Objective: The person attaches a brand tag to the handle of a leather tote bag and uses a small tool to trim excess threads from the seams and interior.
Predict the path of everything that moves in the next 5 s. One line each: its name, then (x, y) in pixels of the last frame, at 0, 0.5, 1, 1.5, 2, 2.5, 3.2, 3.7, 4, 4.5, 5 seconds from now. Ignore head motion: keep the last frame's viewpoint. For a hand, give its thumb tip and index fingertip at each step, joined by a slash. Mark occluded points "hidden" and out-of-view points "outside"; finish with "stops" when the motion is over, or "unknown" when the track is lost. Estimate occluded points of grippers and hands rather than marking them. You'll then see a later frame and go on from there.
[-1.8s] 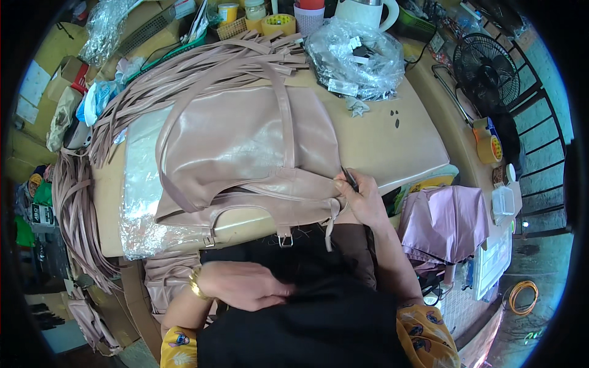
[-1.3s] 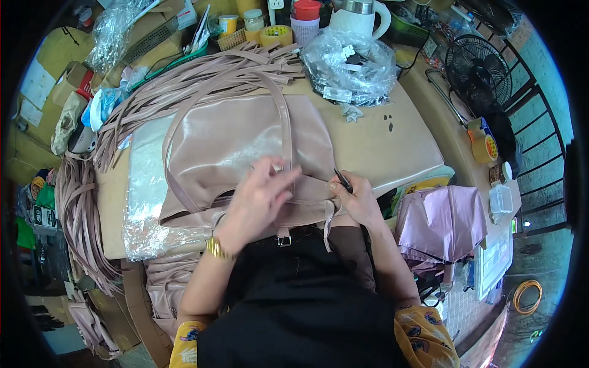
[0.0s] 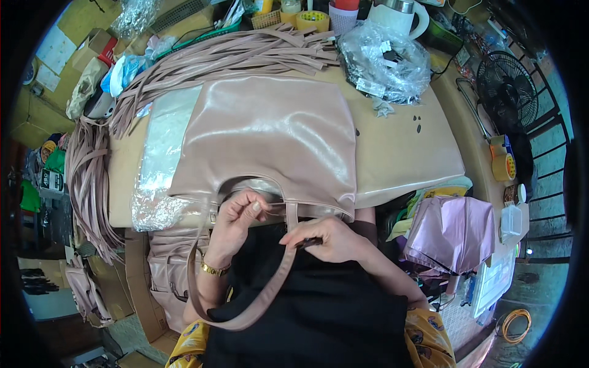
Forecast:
pink leather tote bag: (267, 147) (268, 149) (267, 151) (269, 153) (270, 151) (263, 163) (250, 164) (234, 161) (233, 169) (247, 144) (277, 134)
black thread snips: (311, 242) (324, 227) (309, 215) (339, 136) (335, 194) (313, 111) (280, 124) (279, 95) (273, 111) (267, 119) (373, 129)
left hand: (260, 204)/(266, 207) (232, 279)/(233, 287) (172, 239)/(170, 238) (272, 270)/(279, 255) (213, 218)/(217, 179) (205, 161)/(204, 166) (248, 209)/(250, 200) (193, 193)/(208, 188) (252, 219)/(254, 207) (271, 143)/(268, 136) (322, 133)/(334, 141)
right hand: (306, 246)/(287, 243) (315, 230)/(309, 231) (301, 223)/(295, 214) (329, 142)/(341, 143) (340, 216)/(325, 205) (310, 131)/(299, 113) (275, 145)/(283, 137) (269, 116)/(287, 118) (268, 132)/(278, 129) (264, 117)/(261, 114) (378, 129)/(382, 126)

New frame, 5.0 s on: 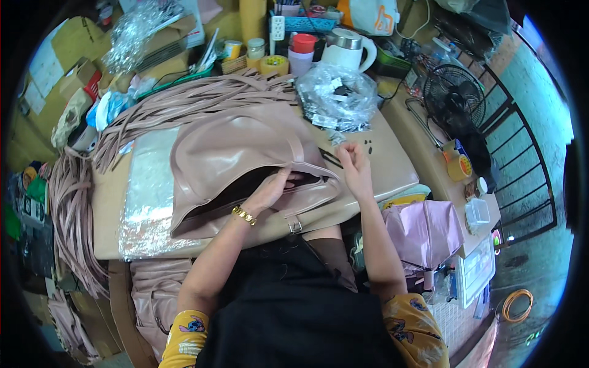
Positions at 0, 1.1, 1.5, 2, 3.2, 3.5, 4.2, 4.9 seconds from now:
pink leather tote bag: (250, 167) (250, 169) (249, 166) (238, 169) (234, 176) (230, 182) (228, 177) (223, 176)
black thread snips: (331, 157) (331, 157) (331, 157) (331, 157) (331, 157) (331, 157) (322, 162) (268, 184)
left hand: (289, 164)/(300, 171) (296, 181)/(292, 182) (301, 191)/(298, 195) (271, 170)/(272, 165) (165, 222)/(162, 225) (195, 241)/(190, 238) (258, 200)/(255, 192) (257, 196)/(254, 194)
right hand: (336, 156)/(340, 153) (322, 189)/(326, 188) (314, 189)/(317, 182) (302, 184)/(305, 184) (315, 197)/(316, 196) (332, 185)/(331, 178) (327, 163)/(321, 156) (282, 191)/(270, 179)

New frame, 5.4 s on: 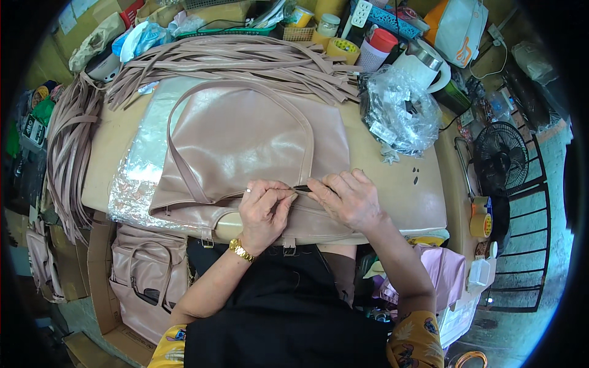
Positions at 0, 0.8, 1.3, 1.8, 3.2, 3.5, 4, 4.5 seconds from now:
pink leather tote bag: (254, 158) (271, 166) (273, 165) (274, 164) (273, 167) (271, 168) (273, 166) (269, 164)
black thread snips: (309, 189) (359, 220) (355, 210) (355, 209) (380, 201) (360, 195) (350, 189) (345, 191)
left hand: (291, 194)/(288, 194) (323, 217)/(333, 202) (329, 207)/(335, 202) (324, 208)/(327, 198) (331, 193)/(331, 193) (331, 196)/(333, 198) (332, 196)/(331, 197) (267, 152)/(273, 157)
right hand: (324, 199)/(314, 181) (347, 218)/(353, 207) (341, 210)/(342, 212) (341, 215)/(342, 212) (355, 204)/(363, 195) (360, 204)/(360, 188) (351, 198)/(349, 188) (334, 198)/(340, 201)

